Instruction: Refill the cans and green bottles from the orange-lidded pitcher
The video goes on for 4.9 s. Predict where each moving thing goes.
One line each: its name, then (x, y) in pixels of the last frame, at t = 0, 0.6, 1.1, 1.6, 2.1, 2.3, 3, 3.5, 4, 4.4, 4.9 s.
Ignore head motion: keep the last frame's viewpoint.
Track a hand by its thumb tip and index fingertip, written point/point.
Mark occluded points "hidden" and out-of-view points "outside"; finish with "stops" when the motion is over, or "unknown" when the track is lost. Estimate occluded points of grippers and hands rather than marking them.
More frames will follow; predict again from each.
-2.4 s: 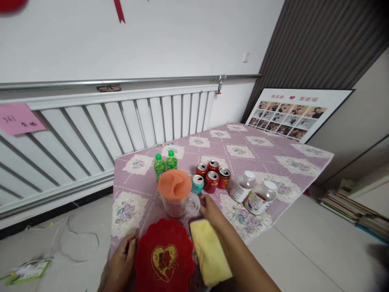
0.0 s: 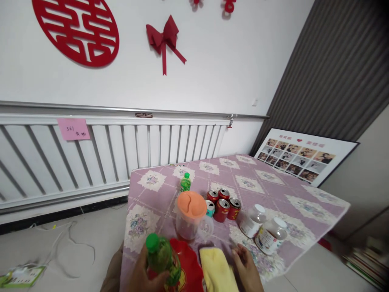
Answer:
green plastic bottle: (164, 263) (162, 277) outside (147, 283) (167, 280) (174, 279) (172, 262) (174, 255) stops
green bottle cap: (152, 242) (154, 278) outside outside outside outside (223, 277) (221, 286) (233, 264) (235, 268) hidden

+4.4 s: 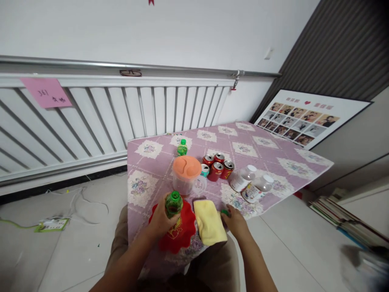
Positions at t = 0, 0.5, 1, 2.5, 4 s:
green bottle cap: (224, 213) hidden hidden hidden (191, 214)
clear pitcher with orange lid: (185, 175) (186, 175) (186, 171) (204, 196) (196, 189)
right hand: (223, 212)/(223, 205) (203, 178)/(201, 181) (201, 170)/(202, 176) (215, 182)/(222, 183) (201, 174)/(212, 177)

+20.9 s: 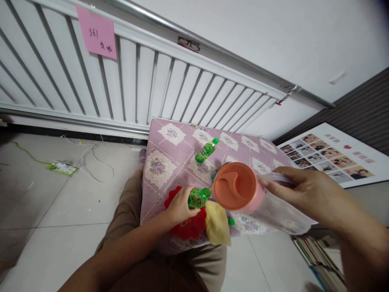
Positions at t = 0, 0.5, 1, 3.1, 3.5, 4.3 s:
clear pitcher with orange lid: hidden (256, 195) (257, 196) (243, 202) (247, 201) (252, 219)

